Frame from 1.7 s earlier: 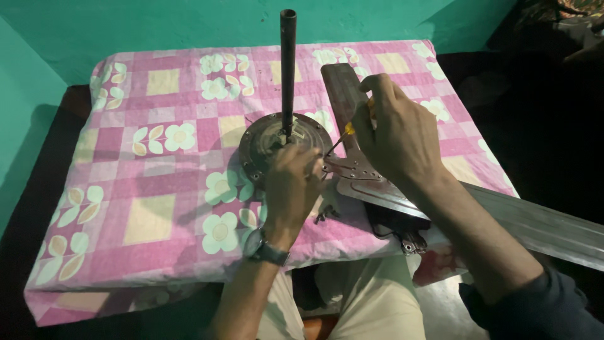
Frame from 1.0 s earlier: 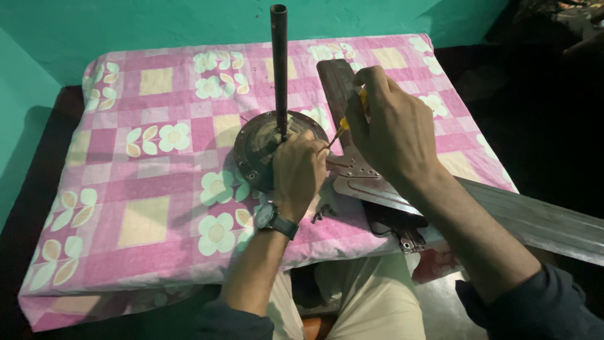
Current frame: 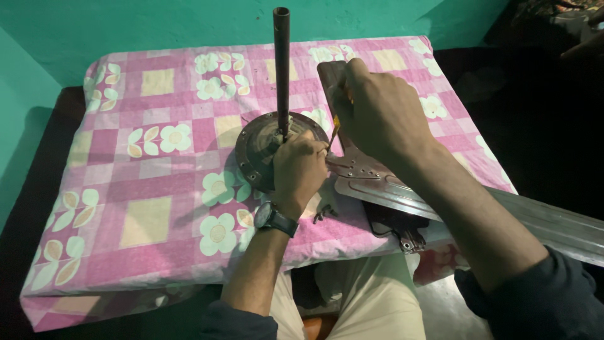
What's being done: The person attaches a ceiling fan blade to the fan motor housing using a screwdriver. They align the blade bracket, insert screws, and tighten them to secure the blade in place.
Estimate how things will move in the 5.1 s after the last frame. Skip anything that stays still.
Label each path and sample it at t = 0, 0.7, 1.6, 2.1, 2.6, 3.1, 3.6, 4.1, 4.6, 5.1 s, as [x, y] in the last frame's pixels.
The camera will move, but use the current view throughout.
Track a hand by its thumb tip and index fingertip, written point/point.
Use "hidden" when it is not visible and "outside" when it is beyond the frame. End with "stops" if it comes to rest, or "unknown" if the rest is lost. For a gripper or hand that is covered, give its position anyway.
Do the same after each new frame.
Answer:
glossy fan blade with bracket: [494, 215] [494, 215] [494, 215] [494, 215] [494, 215] [494, 215] [500, 212] [516, 234] [490, 225] [495, 230]
left hand: [324, 151]/[325, 150] [330, 152]/[324, 151] [331, 167]/[324, 146] [315, 177]/[321, 146] [315, 177]/[321, 149] [349, 202]/[325, 186] [351, 180]/[356, 182] [349, 184]/[354, 191] stops
right hand: [337, 89]/[353, 88] [336, 86]/[355, 82] [343, 86]/[356, 84] [342, 91]/[350, 90] [343, 93]/[359, 88] [344, 93]/[358, 88] [341, 97]/[352, 82] [339, 100]/[349, 82] [338, 95]/[350, 63] [340, 104]/[348, 87]

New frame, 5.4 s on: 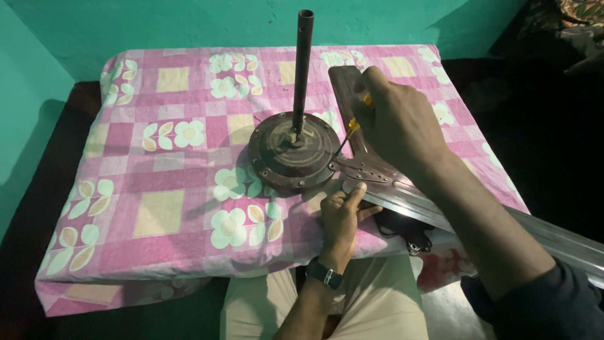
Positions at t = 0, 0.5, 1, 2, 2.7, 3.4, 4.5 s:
right hand: [355, 99]/[363, 88] [347, 101]/[366, 101] [350, 101]/[374, 95] [355, 104]/[370, 75] [356, 107]/[371, 67] [357, 106]/[368, 80] [356, 100]/[369, 86]

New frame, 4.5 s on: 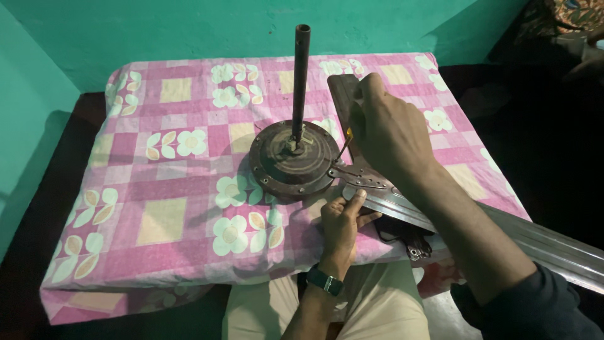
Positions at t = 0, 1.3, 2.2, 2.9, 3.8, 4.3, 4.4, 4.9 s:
right hand: [354, 108]/[366, 94] [341, 105]/[366, 95] [357, 106]/[363, 83] [357, 109]/[358, 93] [361, 109]/[366, 77] [352, 102]/[373, 87] [360, 97]/[368, 86] [350, 104]/[370, 85]

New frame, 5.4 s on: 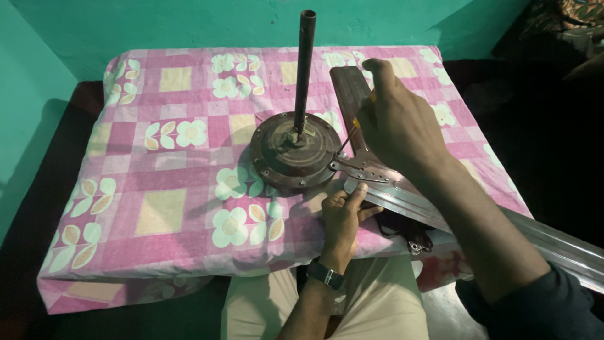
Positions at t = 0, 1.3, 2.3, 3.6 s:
right hand: [367, 101]/[373, 62] [361, 96]/[368, 76] [366, 94]/[377, 94] [351, 109]/[370, 83]

